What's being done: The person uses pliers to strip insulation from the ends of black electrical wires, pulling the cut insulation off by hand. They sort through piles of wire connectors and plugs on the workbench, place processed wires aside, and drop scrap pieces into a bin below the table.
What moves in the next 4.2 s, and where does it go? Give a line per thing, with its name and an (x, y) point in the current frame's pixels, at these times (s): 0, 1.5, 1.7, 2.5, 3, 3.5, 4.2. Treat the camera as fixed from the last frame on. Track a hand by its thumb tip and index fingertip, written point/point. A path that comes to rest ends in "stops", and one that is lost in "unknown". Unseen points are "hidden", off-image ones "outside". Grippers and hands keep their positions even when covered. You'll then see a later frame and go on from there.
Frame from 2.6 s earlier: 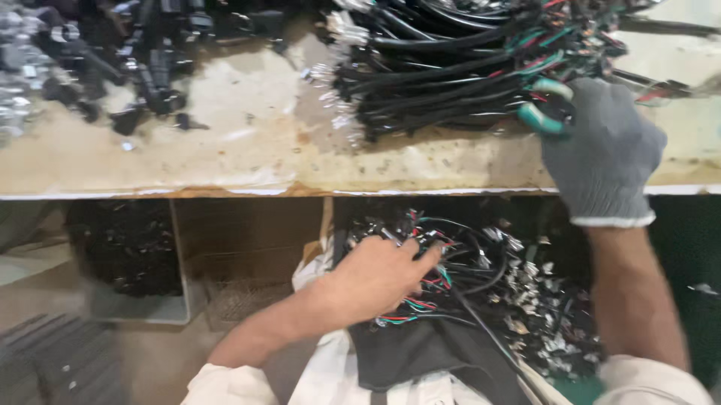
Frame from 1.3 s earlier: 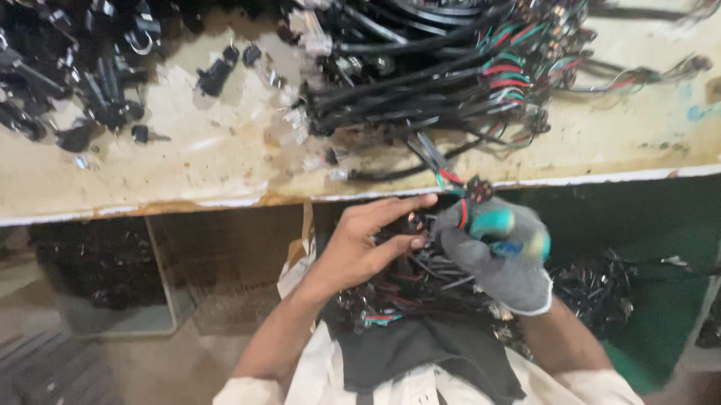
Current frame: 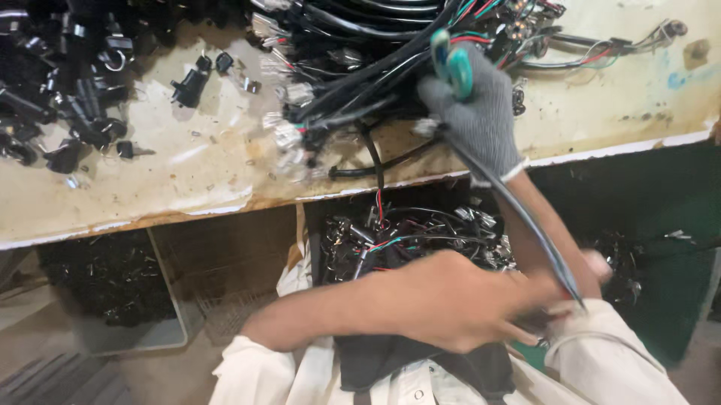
teal-handled pliers: (453, 65) (431, 167) (437, 164) (443, 228) (492, 144) (498, 131) (426, 169)
black key switch: (191, 85) (363, 220) (352, 221) (376, 232) (369, 241) (356, 246) hidden
black cable with coloured wires: hidden (414, 124) (414, 124) (382, 150) (374, 158) (445, 223) hidden
left hand: (523, 337)/(562, 296) (380, 236)/(384, 216) (362, 217)/(372, 220) (396, 237)/(392, 210) (380, 254)/(380, 214) (388, 280)/(392, 241) (226, 14)/outside
right hand: (434, 74)/(443, 78) (443, 165)/(446, 148) (448, 162)/(447, 121) (413, 212)/(421, 209) (422, 180)/(431, 169) (444, 93)/(450, 76) (439, 168)/(443, 156)

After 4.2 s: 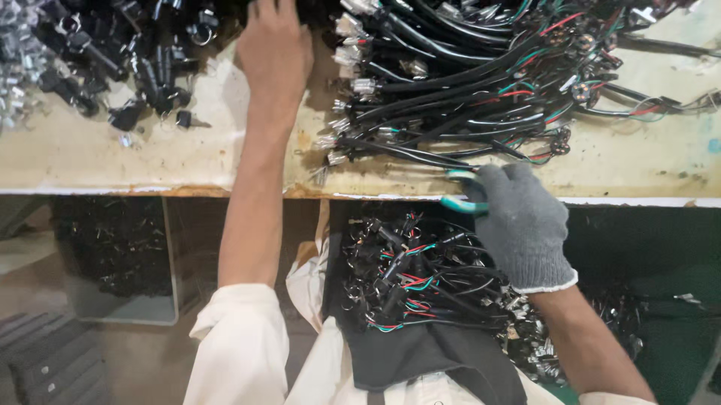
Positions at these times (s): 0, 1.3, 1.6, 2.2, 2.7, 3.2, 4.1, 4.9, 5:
teal-handled pliers: (467, 191) (506, 215) (595, 229) (458, 191) (460, 177) (465, 178) (629, 259) (469, 181) (473, 180)
black key switch: hidden (422, 222) (415, 239) (404, 272) hidden hidden hidden hidden hidden
black cable with coloured wires: hidden (381, 138) (402, 155) (510, 314) hidden hidden hidden hidden hidden
black key switch: hidden hidden hidden hidden hidden (325, 169) (413, 268) hidden hidden
black cable with coloured wires: (406, 155) (359, 168) (359, 168) (359, 168) (384, 166) (410, 157) (390, 207) hidden hidden
left hand: (309, 18)/outside (436, 237)/(436, 211) (434, 255)/(442, 221) (424, 308)/(446, 275) (301, 73)/(315, 34) (344, 171)/(326, 143) (440, 286)/(443, 240) unknown
right hand: (480, 193)/(486, 182) (474, 203)/(481, 199) (531, 227)/(529, 234) (435, 183)/(440, 159) (464, 182)/(468, 156) (475, 181)/(475, 159) (525, 252)/(522, 239) (473, 190)/(484, 150) (483, 191)/(494, 138)

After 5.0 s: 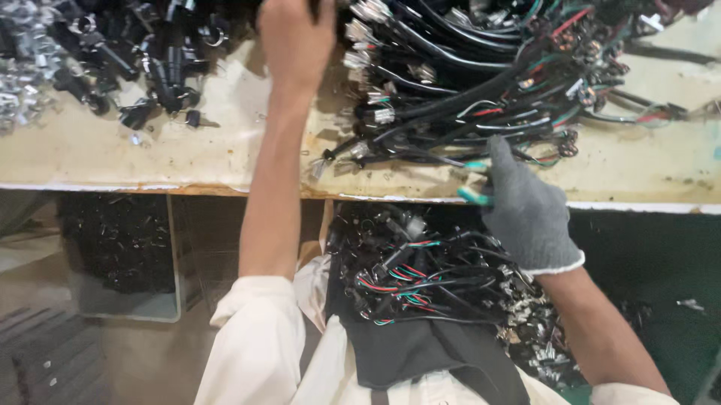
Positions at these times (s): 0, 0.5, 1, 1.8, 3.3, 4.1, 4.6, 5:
teal-handled pliers: (478, 183) (488, 186) (532, 224) (479, 303) (477, 182) (503, 214) (467, 182) (438, 296)
black key switch: hidden hidden (396, 221) (414, 251) hidden hidden hidden hidden
black cable with coloured wires: (434, 159) (444, 148) (433, 164) (413, 184) hidden hidden hidden hidden
black key switch: hidden hidden hidden hidden hidden (286, 102) (385, 226) (407, 240)
black cable with coloured wires: hidden hidden hidden hidden (417, 166) (435, 167) (419, 173) (385, 168)
right hand: (487, 195)/(499, 143) (483, 185)/(500, 155) (485, 212)/(497, 183) (446, 262)/(455, 258) (477, 187)/(483, 162) (496, 194)/(497, 175) (477, 195)/(489, 145) (449, 267)/(442, 259)

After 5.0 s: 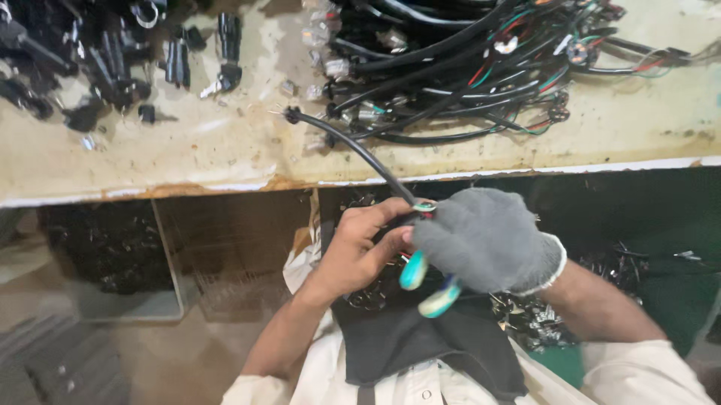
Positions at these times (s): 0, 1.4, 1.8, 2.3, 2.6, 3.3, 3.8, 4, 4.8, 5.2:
teal-handled pliers: (430, 282) (475, 176) (489, 172) (447, 187) (421, 180) (492, 140) (600, 219) (619, 238) (437, 165) (434, 175)
black key switch: (229, 37) (229, 37) (281, 141) (349, 158) (346, 159) (393, 209) (393, 218) (398, 237) hidden hidden
black cable with coloured wires: hidden (393, 186) (402, 193) (347, 133) (333, 124) (366, 140) (347, 145) (360, 157) hidden hidden
heap of black key switches: (73, 56) (73, 56) (73, 56) (73, 56) (73, 56) (73, 56) (73, 56) (73, 56) (45, 37) (168, 29)
left hand: (414, 230)/(424, 209) (283, 108)/(244, 71) (297, 148)/(289, 116) (370, 163)/(345, 105) (370, 161)/(338, 107) (401, 218)/(410, 195) (414, 227)/(415, 199) (418, 244)/(418, 213) (106, 65)/outside (270, 103)/(238, 77)
right hand: (440, 250)/(432, 244) (477, 169)/(479, 143) (492, 176)/(495, 149) (459, 172)/(452, 149) (446, 176)/(424, 145) (452, 166)/(452, 148) (479, 226)/(482, 205) (507, 242)/(503, 204) (460, 146)/(453, 110) (454, 152)/(449, 121)

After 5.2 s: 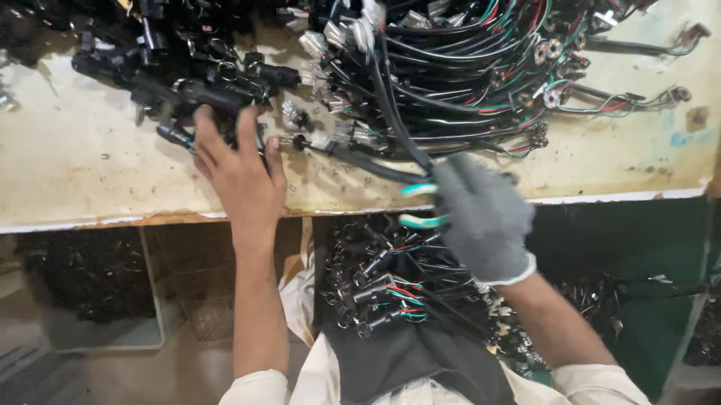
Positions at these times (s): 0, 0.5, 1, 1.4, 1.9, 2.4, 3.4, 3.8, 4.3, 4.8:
teal-handled pliers: (426, 206) (470, 174) (503, 172) (525, 249) (586, 243) (553, 175) (431, 231) (417, 216) (452, 259) (612, 262)
black key switch: hidden (255, 123) (227, 155) (393, 254) (390, 256) (432, 286) hidden hidden hidden hidden
black cable with coloured wires: hidden hidden hidden (439, 141) (337, 201) (373, 223) hidden hidden hidden hidden
black key switch: hidden hidden hidden hidden hidden hidden (237, 158) (377, 224) (392, 253) (404, 267)
black cable with coloured wires: hidden hidden (374, 175) (374, 175) (374, 175) (374, 175) (356, 174) (351, 175) (352, 169) (362, 190)
left hand: (271, 136)/(242, 112) (258, 146)/(235, 135) (257, 166)/(240, 132) (406, 272)/(422, 235) (410, 268)/(414, 241) (433, 304)/(446, 229) (257, 168)/(230, 149) (393, 239)/(388, 207) (405, 260)/(408, 229) (416, 276)/(418, 244)
right hand: (443, 185)/(438, 157) (491, 183)/(486, 156) (493, 174)/(507, 145) (451, 252)/(462, 229) (481, 254)/(484, 234) (519, 224)/(513, 207) (443, 224)/(429, 197) (441, 218)/(431, 182) (421, 265)/(414, 245) (513, 257)/(517, 253)

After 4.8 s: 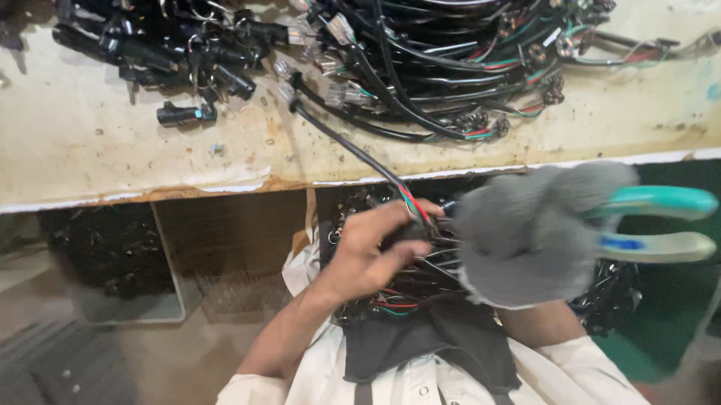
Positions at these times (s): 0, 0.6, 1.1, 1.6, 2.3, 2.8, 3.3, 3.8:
teal-handled pliers: (631, 223) (482, 155) (467, 168) (427, 286) (560, 156) (440, 196) (451, 166) (450, 179)
black key switch: (406, 236) (373, 269) hidden hidden hidden hidden hidden hidden
black cable with coloured wires: (355, 152) (457, 289) hidden hidden hidden hidden hidden hidden
black key switch: (233, 82) (233, 82) (215, 92) (393, 225) (403, 242) hidden hidden hidden
black cable with coloured wires: hidden (407, 110) (381, 149) (343, 156) (359, 181) hidden hidden hidden
black key switch: (180, 115) (180, 115) (180, 115) (180, 115) (180, 115) (169, 121) (330, 246) (299, 220)
black cable with coloured wires: hidden (349, 119) (349, 119) (349, 119) (349, 119) (357, 138) (355, 135) (380, 135)
left hand: (418, 245)/(420, 212) (367, 273)/(384, 235) (243, 112)/(234, 74) (416, 231)/(426, 206) (415, 269)/(427, 230) (193, 129)/(164, 91) (398, 236)/(400, 200) (359, 217)/(367, 213)
right hand: (520, 221)/(524, 217) (507, 161)/(490, 121) (470, 182)/(472, 152) (443, 248)/(429, 231) (487, 166)/(496, 149) (457, 189)/(442, 157) (455, 176)/(454, 142) (461, 183)/(454, 151)

